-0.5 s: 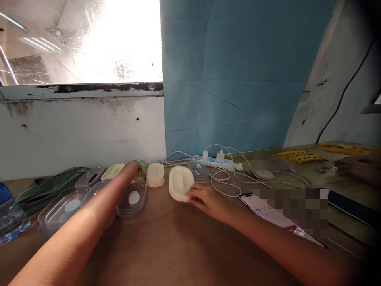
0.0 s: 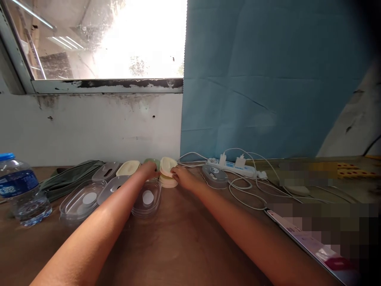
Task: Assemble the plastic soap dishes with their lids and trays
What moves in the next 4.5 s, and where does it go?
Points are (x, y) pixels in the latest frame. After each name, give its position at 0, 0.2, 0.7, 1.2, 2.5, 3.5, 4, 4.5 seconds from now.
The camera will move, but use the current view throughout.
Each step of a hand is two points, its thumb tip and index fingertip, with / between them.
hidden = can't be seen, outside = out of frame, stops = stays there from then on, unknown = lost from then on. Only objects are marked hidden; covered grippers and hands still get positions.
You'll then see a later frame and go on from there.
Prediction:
clear soap dish lid: (215, 172) (215, 172) (209, 175) (203, 177) (155, 192) (147, 195) stops
gray slotted soap dish shell: (215, 177) (215, 177) (210, 180) (205, 183) (198, 259) (204, 256) (214, 247) (204, 218)
cream soap dish tray: hidden hidden hidden hidden (196, 254) outside (227, 283) (245, 244)
left hand: (160, 174)/(155, 175) (161, 173)/(156, 174) (161, 166)/(157, 167) (164, 230)/(170, 224) (144, 221)/(151, 218) outside/(200, 271) (221, 272)/(217, 254) (203, 243)/(202, 231)
right hand: (174, 176)/(171, 175) (175, 177)/(172, 177) (193, 169)/(195, 161) (204, 188)/(202, 171) (225, 245)/(203, 221) (241, 273)/(231, 263) (250, 237)/(245, 238) (273, 222)/(272, 226)

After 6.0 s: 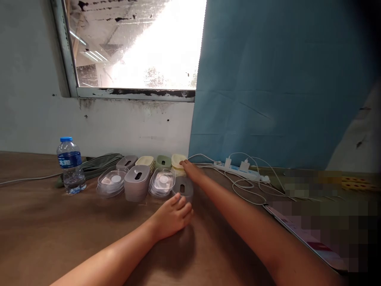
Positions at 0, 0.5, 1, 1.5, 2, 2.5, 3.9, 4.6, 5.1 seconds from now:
gray slotted soap dish shell: (183, 188) (183, 188) (183, 188) (183, 188) (183, 188) (183, 188) (183, 188) (180, 189) (195, 184)
cream soap dish tray: (179, 160) (179, 161) (182, 163) (182, 163) (182, 163) (182, 163) (181, 152) (200, 232) (201, 231)
left hand: (188, 216)/(191, 212) (194, 221)/(196, 215) (195, 223)/(197, 220) (170, 208)/(171, 213) (165, 205)/(166, 212) (153, 195)/(149, 207) (158, 200)/(154, 210) (187, 250)/(195, 228) (186, 244)/(191, 201)
right hand: (179, 169)/(179, 165) (186, 170)/(180, 167) (198, 206)/(189, 194) (195, 210)/(187, 194) (202, 200)/(200, 190) (227, 178)/(224, 176) (182, 161)/(181, 158) (190, 197)/(188, 193) (202, 203)/(199, 192)

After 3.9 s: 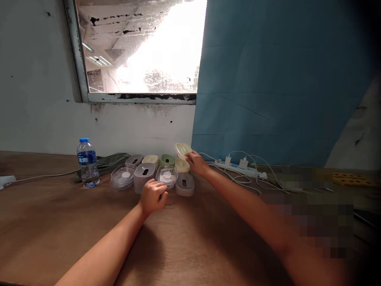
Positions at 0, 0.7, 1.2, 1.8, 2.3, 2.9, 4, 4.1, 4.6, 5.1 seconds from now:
clear soap dish lid: (167, 175) (167, 175) (167, 175) (167, 175) (167, 175) (167, 175) (197, 183) (202, 197) (200, 206) (201, 205)
gray slotted soap dish shell: (185, 184) (184, 184) (197, 179) (199, 206) (200, 209) (201, 213) stops
cream soap dish tray: (183, 151) (201, 216) (201, 215) (202, 224) (200, 211) stops
left hand: (165, 190)/(162, 199) (190, 229)/(197, 214) (189, 225)/(193, 191) (189, 232)/(187, 186) (189, 223)/(186, 192) (189, 215)/(189, 193) (183, 191)/(178, 188) (184, 199)/(181, 195) (187, 203)/(187, 194) (189, 220)/(191, 200)
right hand: (184, 158)/(184, 156) (192, 189)/(190, 186) (203, 195)/(200, 185) (227, 216)/(207, 210) (227, 227)/(203, 199) (222, 239)/(202, 198) (213, 210)/(207, 186) (213, 212)/(206, 191) (210, 225)/(199, 200) (213, 224)/(199, 197)

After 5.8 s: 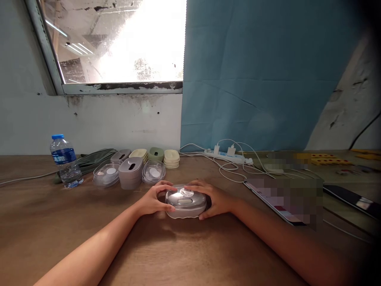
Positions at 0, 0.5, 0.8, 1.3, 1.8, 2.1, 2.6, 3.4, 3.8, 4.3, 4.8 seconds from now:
cream soap dish tray: (171, 154) (171, 154) (171, 154) (171, 154) (168, 155) (176, 146) (179, 208) (182, 203) stops
clear soap dish lid: (186, 196) (188, 189) (204, 170) (198, 158) (204, 157) stops
gray slotted soap dish shell: (186, 205) (188, 197) (203, 174) (198, 163) (204, 162) stops
cream soap dish tray: (186, 202) (187, 194) (204, 173) hidden hidden hidden hidden hidden hidden hidden hidden
gray slotted soap dish shell: (131, 167) (131, 167) (131, 167) (131, 167) (131, 167) (131, 167) (131, 166) (181, 187) (182, 200) (184, 204) (182, 206)
left hand: (174, 211)/(177, 191) (173, 201)/(178, 188) (164, 186)/(169, 187) (145, 176)/(149, 176) (139, 173)/(143, 173) (134, 170)/(137, 167) (138, 172)/(138, 168) (172, 200)/(178, 193) (170, 216)/(178, 207) (171, 219)/(180, 213) (153, 181)/(159, 173)
right hand: (202, 221)/(185, 188) (199, 212)/(190, 184) (203, 182)/(206, 167) (192, 158)/(192, 153) (167, 158)/(167, 156) (180, 148)/(179, 148) (201, 217)/(198, 215) (203, 212)/(197, 183) (204, 219)/(189, 198) (207, 225)/(190, 206) (207, 225)/(190, 206)

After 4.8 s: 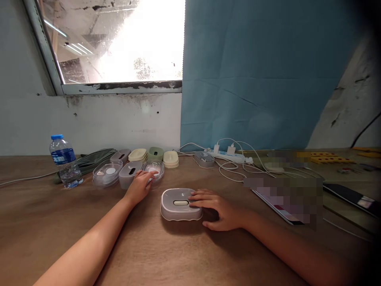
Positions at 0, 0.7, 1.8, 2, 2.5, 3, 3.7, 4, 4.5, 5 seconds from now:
cream soap dish tray: (181, 203) (181, 203) (181, 203) (181, 203) (181, 203) (193, 196) hidden hidden hidden hidden
gray slotted soap dish shell: (181, 204) (181, 204) (181, 204) (181, 204) (181, 206) (194, 198) (204, 154) (201, 154) (206, 155) (206, 155)
clear soap dish lid: (154, 170) (179, 180) (181, 197) (181, 198) (180, 197) (194, 191) (205, 150) (201, 151) (206, 151) (206, 151)
cream soap dish tray: (171, 156) (171, 156) (171, 156) (171, 156) (171, 156) (171, 156) (171, 156) (171, 156) (169, 154) (165, 197)
left hand: (152, 180)/(159, 173) (165, 183)/(164, 167) (167, 202)/(169, 196) (167, 203)/(168, 199) (167, 205)/(169, 201) (156, 184)/(162, 184) (149, 181)/(154, 182) (147, 179)/(152, 181) (137, 179)/(137, 174) (136, 177)/(137, 176)
right hand: (206, 224)/(189, 205) (199, 205)/(193, 186) (199, 220)/(187, 196) (200, 220)/(186, 196) (197, 219)/(186, 197) (206, 212)/(198, 190) (203, 155)/(207, 149) (195, 155)/(198, 146) (167, 158)/(167, 155) (189, 208)/(182, 205)

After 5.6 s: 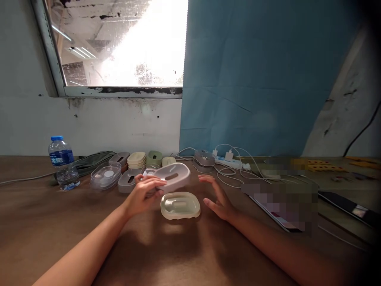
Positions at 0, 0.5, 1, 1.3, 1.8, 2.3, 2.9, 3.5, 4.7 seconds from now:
gray slotted soap dish shell: (171, 176) (180, 200) (180, 204) (179, 205) (179, 206) (179, 206) (179, 206) (179, 206) (185, 163)
clear soap dish lid: (150, 172) (150, 172) (150, 172) (150, 172) (149, 174) (176, 178) (181, 191) (179, 198) (186, 159)
left hand: (162, 191)/(166, 185) (170, 213)/(176, 206) (167, 215)/(177, 210) (165, 205)/(174, 200) (144, 183)/(150, 183) (160, 190)/(156, 184) (163, 198)/(164, 184) (165, 201)/(167, 192) (153, 191)/(158, 191)
right hand: (204, 197)/(200, 181) (196, 219)/(184, 197) (199, 228)/(182, 199) (197, 232)/(181, 201) (198, 230)/(181, 203) (196, 209)/(192, 183) (196, 210)/(191, 191) (196, 219)/(184, 192) (184, 167)/(185, 162)

